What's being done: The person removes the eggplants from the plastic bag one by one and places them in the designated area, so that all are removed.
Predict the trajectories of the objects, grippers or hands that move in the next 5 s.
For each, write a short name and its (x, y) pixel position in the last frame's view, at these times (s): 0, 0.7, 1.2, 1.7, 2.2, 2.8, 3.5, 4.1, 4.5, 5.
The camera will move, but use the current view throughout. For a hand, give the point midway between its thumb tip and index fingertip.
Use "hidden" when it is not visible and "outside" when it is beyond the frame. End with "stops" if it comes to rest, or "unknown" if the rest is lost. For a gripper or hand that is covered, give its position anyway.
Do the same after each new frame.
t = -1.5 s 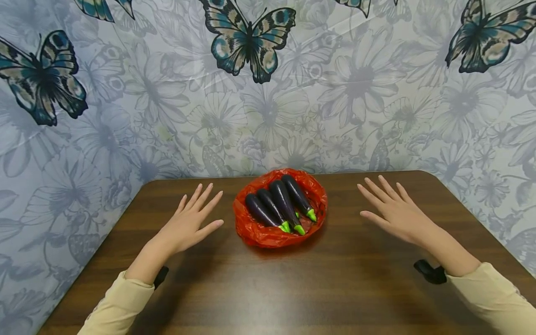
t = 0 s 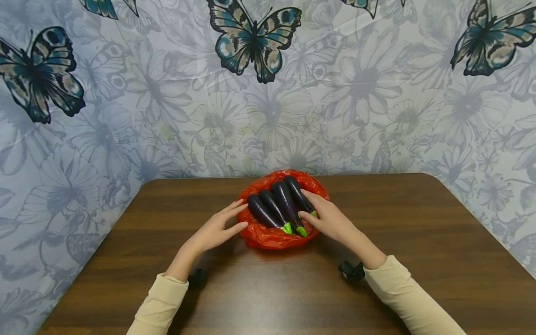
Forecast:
purple eggplant: (287, 206) (287, 206) (288, 205) (287, 205) (285, 205) (309, 191) (348, 194) (362, 209) stops
right hand: (300, 204) (296, 213) (295, 217) (298, 215) (298, 214) (321, 202) (360, 205) (374, 216) (374, 218) (374, 212)

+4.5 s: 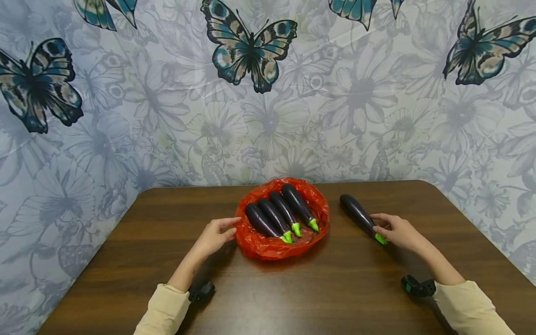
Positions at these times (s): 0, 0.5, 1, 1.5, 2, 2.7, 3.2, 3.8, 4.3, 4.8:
purple eggplant: (299, 205) (299, 205) (299, 205) (299, 205) (299, 204) (309, 194) (332, 188) (364, 187) (375, 198) (377, 205)
right hand: (373, 225) (372, 219) (337, 199) (303, 209) (304, 210) (317, 201) (341, 195) (374, 196) (385, 206) (387, 212)

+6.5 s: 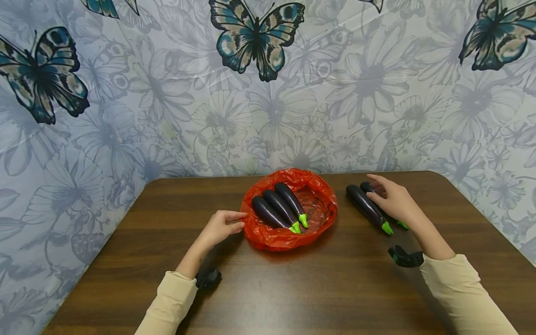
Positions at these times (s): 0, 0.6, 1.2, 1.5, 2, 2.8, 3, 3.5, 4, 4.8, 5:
purple eggplant: (291, 203) (291, 203) (291, 203) (289, 201) (290, 201) (288, 200) (288, 200) (290, 197) (294, 193) (324, 185) (335, 183)
right hand: (369, 185) (328, 183) (297, 197) (294, 201) (294, 203) (293, 204) (294, 204) (297, 201) (302, 197) (336, 191) (349, 189)

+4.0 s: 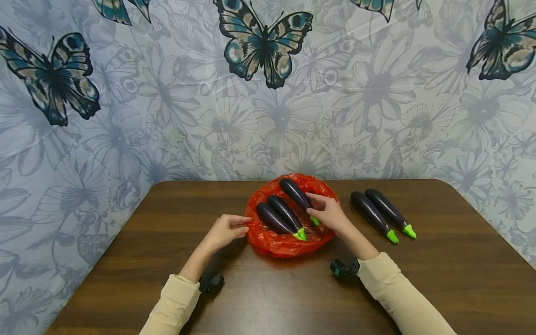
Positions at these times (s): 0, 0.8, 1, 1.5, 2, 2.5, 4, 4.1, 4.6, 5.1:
purple eggplant: (299, 198) (329, 192) (341, 189) (393, 182) (405, 191) (404, 200) (403, 209) stops
right hand: (307, 203) (341, 197) (354, 196) (406, 189) (418, 199) (416, 207) (412, 212) (413, 212) (415, 211) (417, 209)

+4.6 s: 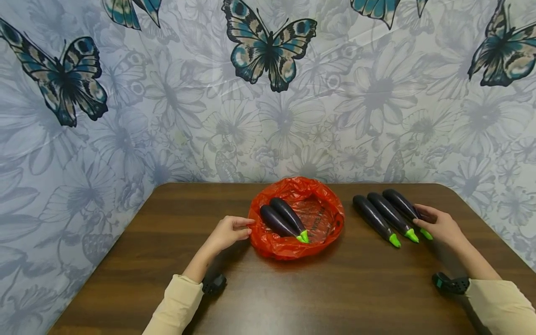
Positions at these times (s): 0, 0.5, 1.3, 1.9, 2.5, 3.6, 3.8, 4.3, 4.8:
purple eggplant: (288, 216) (288, 216) (288, 216) (288, 216) (287, 214) (290, 212) (291, 211) (294, 208) (303, 201)
right hand: (416, 214) (419, 212) (368, 189) (303, 206) (292, 216) (296, 214) (296, 213) (301, 211) (311, 204)

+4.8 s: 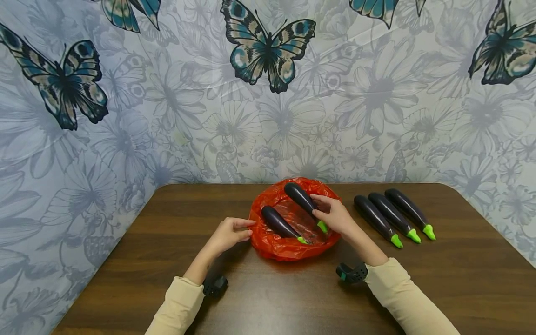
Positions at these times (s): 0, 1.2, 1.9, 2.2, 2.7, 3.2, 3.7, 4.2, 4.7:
purple eggplant: (304, 202) (360, 191) (408, 189) (419, 189) (423, 197) (422, 203) (421, 206) stops
right hand: (312, 204) (371, 194) (421, 193) (433, 194) (435, 200) (433, 206) (431, 210) (429, 209) (436, 195)

